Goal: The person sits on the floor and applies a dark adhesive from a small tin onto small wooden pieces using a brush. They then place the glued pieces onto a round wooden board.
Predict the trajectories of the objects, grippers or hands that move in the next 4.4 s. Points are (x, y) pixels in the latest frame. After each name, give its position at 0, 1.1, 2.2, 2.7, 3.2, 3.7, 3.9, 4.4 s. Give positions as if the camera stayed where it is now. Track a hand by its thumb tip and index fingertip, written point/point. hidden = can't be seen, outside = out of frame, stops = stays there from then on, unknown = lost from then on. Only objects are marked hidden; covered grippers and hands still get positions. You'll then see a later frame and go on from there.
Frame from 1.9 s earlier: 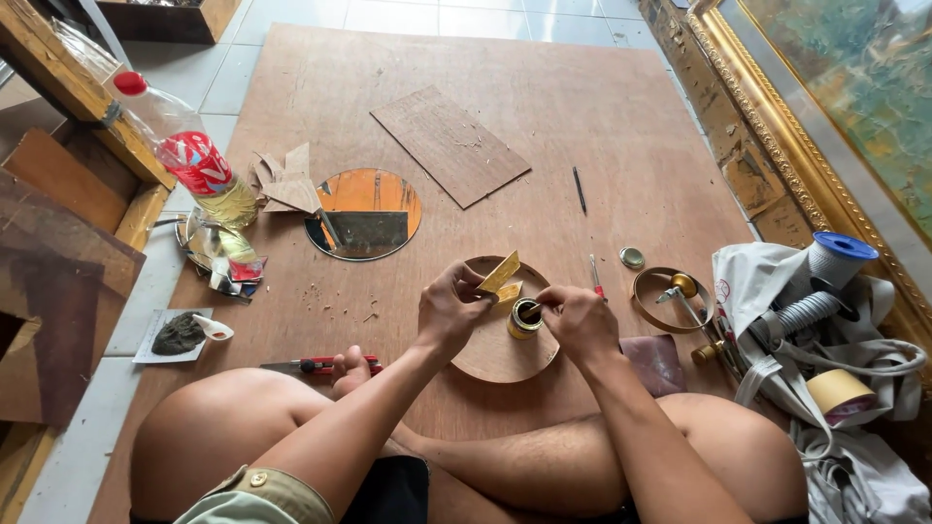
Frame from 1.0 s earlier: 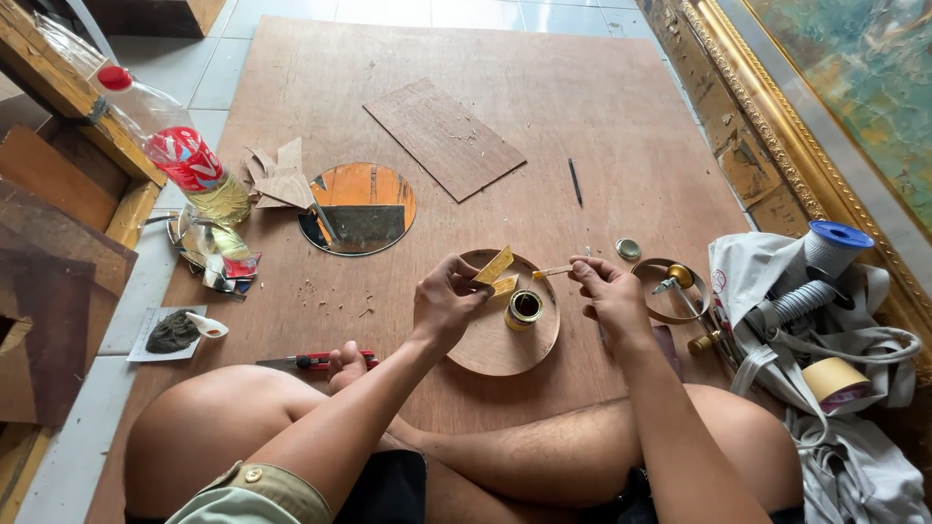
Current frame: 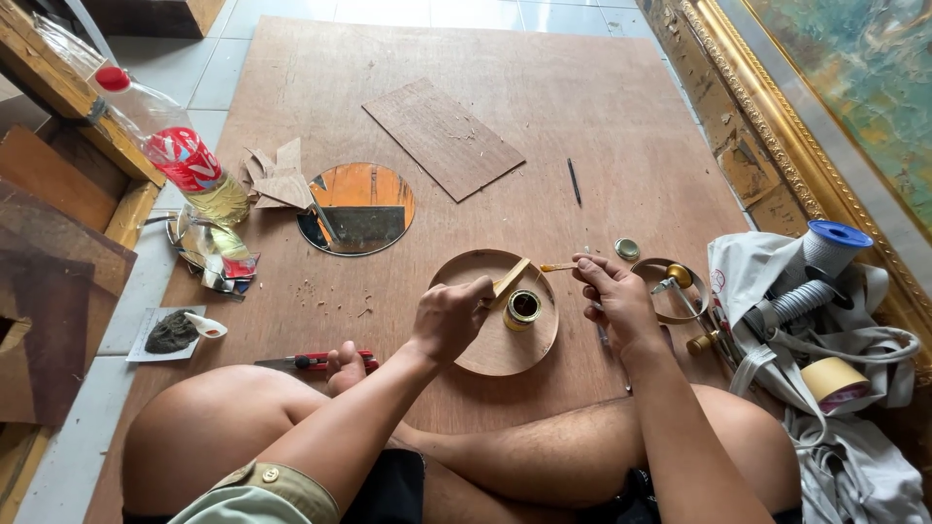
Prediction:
thin glue applicator stick: (561, 266) (526, 271) (502, 281) (506, 280) (499, 276) (501, 277) (501, 277) (536, 261)
left hand: (484, 309)/(487, 301) (507, 308)/(494, 289) (496, 290)/(486, 272) (498, 291)/(488, 271) (493, 292)/(484, 272) stops
right hand: (581, 261)/(577, 256) (547, 272)/(545, 267) (517, 290)/(514, 278) (519, 292)/(518, 278) (511, 290)/(511, 276) (510, 293)/(510, 278) (510, 289)/(512, 275) (546, 273)/(546, 261)

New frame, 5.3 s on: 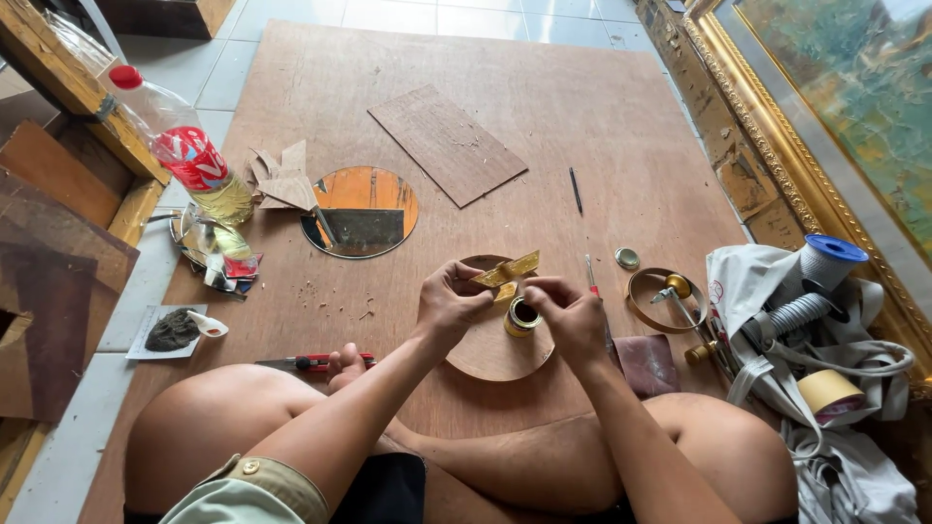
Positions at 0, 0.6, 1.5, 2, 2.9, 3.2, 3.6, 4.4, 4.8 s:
glue-coated angled wooden strip: (508, 271) (496, 258) (481, 257) (480, 256) (497, 217) (501, 212) (517, 248) (559, 248) (562, 254)
small adhesive tin: (521, 316) (521, 316) (521, 316) (523, 313) (560, 227) stops
thin glue applicator stick: (514, 275) (522, 289) (533, 306) (568, 222) stops
left hand: (495, 296)/(489, 275) (487, 284)/(475, 266) (472, 281)/(460, 266) (472, 280)/(459, 265) (487, 265)/(472, 250) (493, 261)/(479, 246) (496, 284)/(486, 259) (448, 270)/(442, 262) (449, 286)/(429, 272)
right hand: (524, 289)/(525, 277) (572, 284)/(572, 277) (543, 306)/(555, 295) (526, 330)/(528, 270) (556, 224)/(589, 183) (525, 272)/(526, 242) (540, 291)/(547, 246) (556, 272)/(572, 259) (565, 286)/(579, 267)

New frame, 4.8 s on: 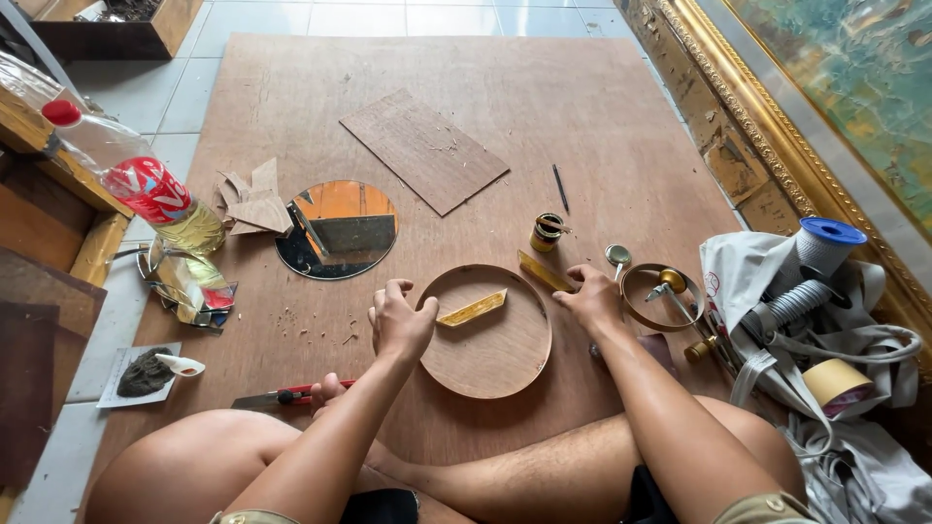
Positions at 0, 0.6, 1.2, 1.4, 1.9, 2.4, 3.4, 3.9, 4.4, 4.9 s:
glue-coated angled wooden strip: (543, 271) (520, 280) stops
glue-coated angled wooden strip: (472, 310) (472, 310) (472, 310) (472, 310) (472, 310) (472, 310) (472, 310) (475, 299) (508, 280) (517, 256)
left hand: (433, 305)/(411, 291) (429, 330)/(403, 318) (445, 268)/(436, 267) (401, 244)/(425, 240) (473, 290)/(506, 293) (437, 264)/(445, 276) (420, 302)/(395, 295) (422, 337)/(403, 318) (415, 335)/(414, 318) (430, 285)/(426, 298)
right hand: (555, 293)/(568, 271) (552, 291)/(547, 285) (489, 287)/(473, 320) (431, 360)/(418, 312) (474, 273)/(485, 266) (485, 278)/(484, 302) (505, 320)/(494, 277) (493, 305)/(499, 276) (553, 287)/(547, 250) (540, 264)/(551, 238)

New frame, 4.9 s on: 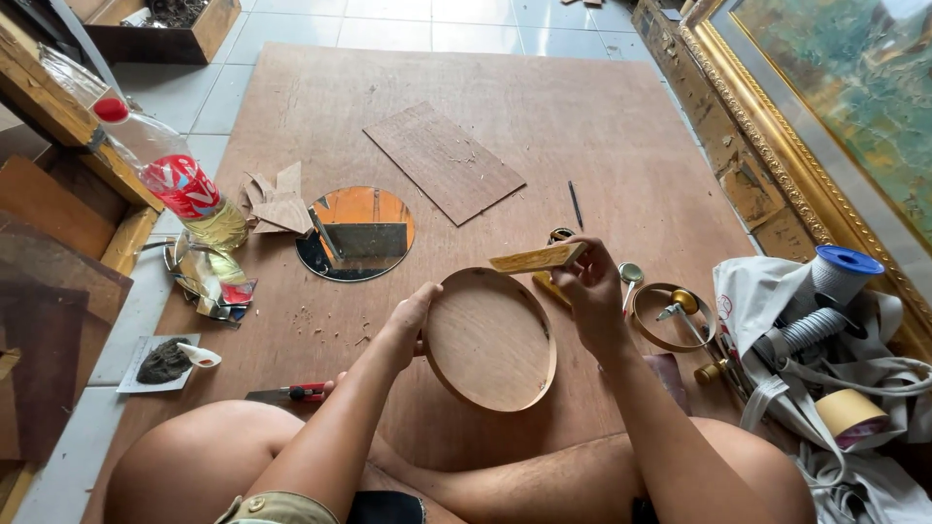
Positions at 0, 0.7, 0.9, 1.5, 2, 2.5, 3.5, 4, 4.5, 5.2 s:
glue-coated angled wooden strip: (536, 259) (464, 307) (460, 311) (473, 304) (479, 303) (478, 304) (483, 307) (480, 310) stops
left hand: (444, 289)/(439, 302) (454, 282)/(464, 299) (455, 288)/(463, 303) (453, 320)/(455, 308) (473, 323)/(461, 309) (479, 326)/(467, 306) (476, 322)/(463, 303) (458, 319)/(443, 296) (456, 356)/(462, 324) (458, 353)/(463, 321)
right hand: (555, 273)/(566, 248) (475, 315)/(462, 306) (474, 321)/(461, 310) (475, 326)/(461, 314) (516, 303)/(505, 273) (503, 305)/(494, 276) (505, 292)/(526, 269) (525, 301)/(531, 274) (517, 330)/(491, 313) (513, 335)/(487, 307)

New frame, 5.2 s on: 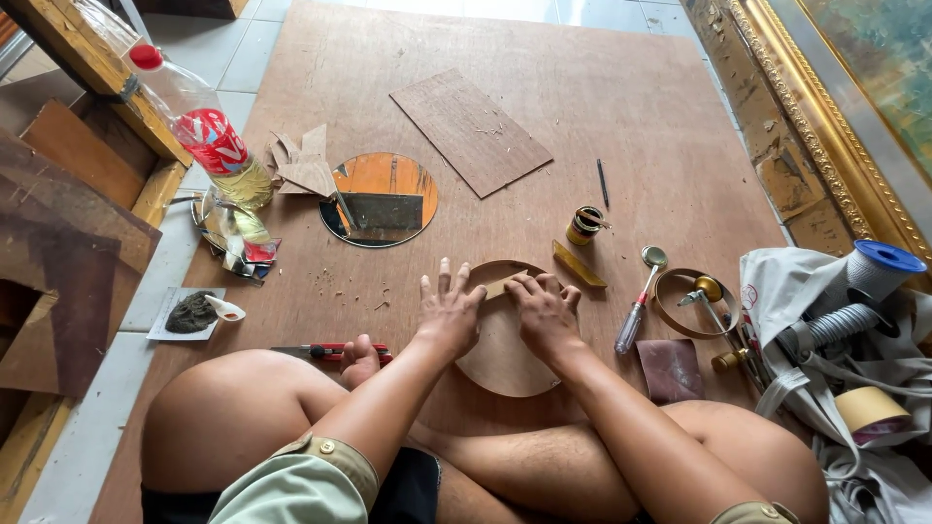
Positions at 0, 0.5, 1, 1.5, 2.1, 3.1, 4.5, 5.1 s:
small white glue bottle: (227, 309) (227, 309) (227, 309) (227, 309) (233, 299) (515, 295) (614, 208) (516, 300)
left hand: (475, 327)/(482, 296) (467, 326)/(478, 299) (469, 260)/(467, 246) (159, 307)/(163, 298) (251, 309)/(243, 305) (526, 308)/(513, 300) (454, 290)/(451, 292) (480, 277)/(470, 287)
right hand: (531, 312)/(507, 283) (532, 314)/(507, 289) (527, 302)/(515, 282) (312, 283)/(321, 270) (232, 301)/(237, 292) (588, 304)/(588, 289) (607, 215)/(608, 195) (513, 311)/(512, 297)

